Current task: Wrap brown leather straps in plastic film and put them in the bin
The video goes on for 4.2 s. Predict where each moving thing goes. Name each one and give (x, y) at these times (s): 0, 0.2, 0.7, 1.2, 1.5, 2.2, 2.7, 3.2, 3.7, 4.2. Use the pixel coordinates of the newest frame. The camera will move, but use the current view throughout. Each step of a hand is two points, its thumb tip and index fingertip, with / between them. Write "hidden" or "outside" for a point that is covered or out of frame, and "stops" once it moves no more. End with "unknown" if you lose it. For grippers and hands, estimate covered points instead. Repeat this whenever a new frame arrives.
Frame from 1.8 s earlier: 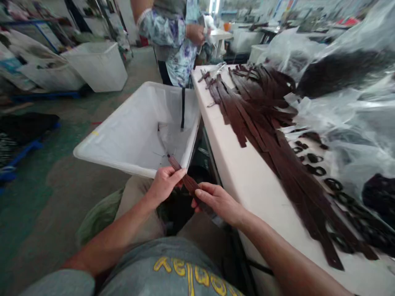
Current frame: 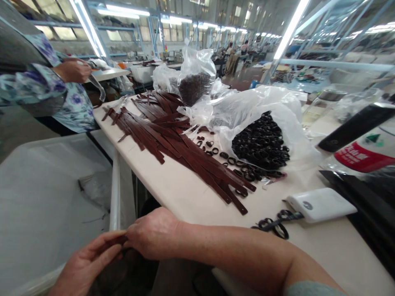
brown leather strap in clear film: (125, 242) (126, 240) (131, 245) (133, 235) (134, 229) (127, 233) (128, 231) (123, 231) (118, 237) (121, 237)
small dark leather loop: hidden hidden hidden (207, 144) (153, 158) (109, 237) (118, 234) (119, 233) (119, 239) (118, 239)
left hand: (120, 245)/(122, 235) (122, 249)/(120, 240) (186, 155)/(186, 156) (207, 149)/(210, 148) (157, 158)/(156, 151) (101, 242)/(109, 229) (114, 239)/(120, 229) (116, 238)/(121, 230) (115, 243)/(121, 231) (114, 246)/(120, 233)
right hand: (133, 246)/(138, 246) (135, 246)/(137, 247) (138, 248)/(144, 251) (137, 245)/(131, 243) (137, 234)/(145, 235) (122, 240)/(135, 243) (122, 238)/(132, 240) (120, 240)/(131, 241) (121, 245)/(131, 241) (122, 248)/(134, 245)

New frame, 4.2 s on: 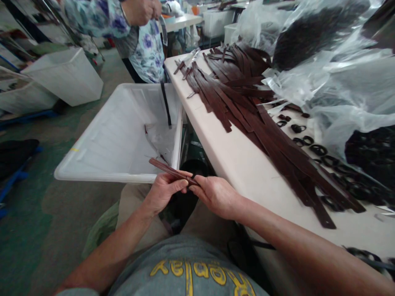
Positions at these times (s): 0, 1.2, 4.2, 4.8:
brown leather strap in clear film: (190, 179) (213, 147) (154, 150) (154, 150)
long brown leather strap: hidden hidden (286, 143) (307, 144)
small dark leather loop: (190, 179) (213, 142) hidden hidden
left hand: (189, 183)/(191, 176) (225, 189)/(229, 186) (167, 162)/(170, 157) (255, 190)/(258, 182)
right hand: (190, 187)/(195, 190) (210, 156)/(205, 154) (311, 152)/(310, 154) (335, 162)/(332, 168)

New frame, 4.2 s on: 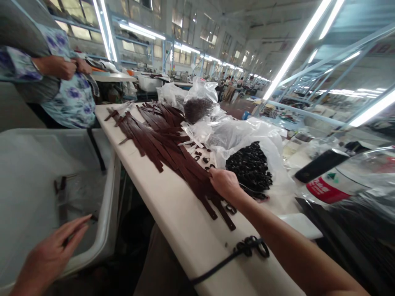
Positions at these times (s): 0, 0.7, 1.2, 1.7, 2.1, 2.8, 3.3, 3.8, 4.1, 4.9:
long brown leather strap: (199, 173) (206, 173) (217, 203) (255, 238) (245, 240) (247, 233) (248, 231) (250, 230) (254, 231) (257, 231)
left hand: (85, 228)/(91, 219) (178, 223)/(182, 214) (177, 174)/(181, 176) (176, 232)/(176, 235) (176, 249)/(179, 251) (178, 245)/(176, 239) (178, 249)/(182, 236) (180, 235)/(185, 232) (191, 160)/(193, 160) (196, 164)/(196, 161)
right hand: (211, 177)/(212, 177) (219, 182)/(220, 185) (293, 247)/(288, 238) unknown

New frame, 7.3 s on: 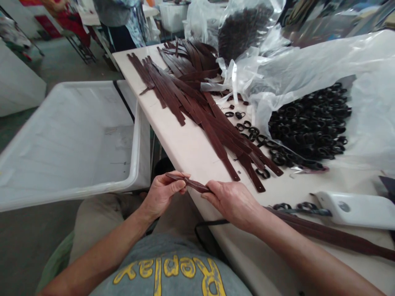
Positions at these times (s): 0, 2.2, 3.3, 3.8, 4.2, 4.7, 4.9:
long brown leather strap: (284, 219) (243, 179) hidden hidden hidden (225, 231) (225, 227)
left hand: (187, 185)/(188, 179) (184, 181)/(184, 169) unknown
right hand: (203, 194)/(212, 196) (230, 172)/(221, 164) unknown

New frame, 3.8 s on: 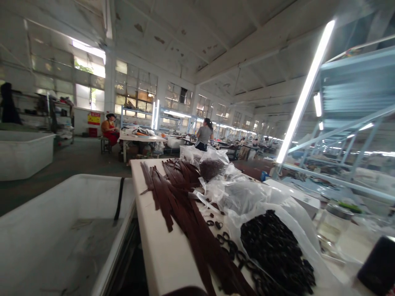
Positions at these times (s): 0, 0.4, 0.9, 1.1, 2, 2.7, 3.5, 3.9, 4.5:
clear plastic film sleeve: hidden hidden hidden hidden (204, 201) (187, 219) outside outside outside

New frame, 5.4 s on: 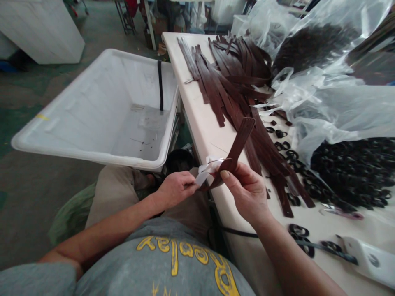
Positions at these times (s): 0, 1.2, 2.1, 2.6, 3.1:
long brown leather strap: (216, 181) (213, 193) stops
clear plastic film sleeve: (206, 172) (177, 149) (178, 151) (182, 154) (175, 152)
left hand: (199, 188)/(199, 192) (177, 148)/(179, 151) (177, 151)/(181, 152) (179, 150)/(183, 152) (174, 146)/(174, 150)
right hand: (222, 172)/(217, 170) (206, 183)/(212, 197) (207, 180)/(212, 192) (205, 182)/(209, 195) (205, 183)/(209, 195)

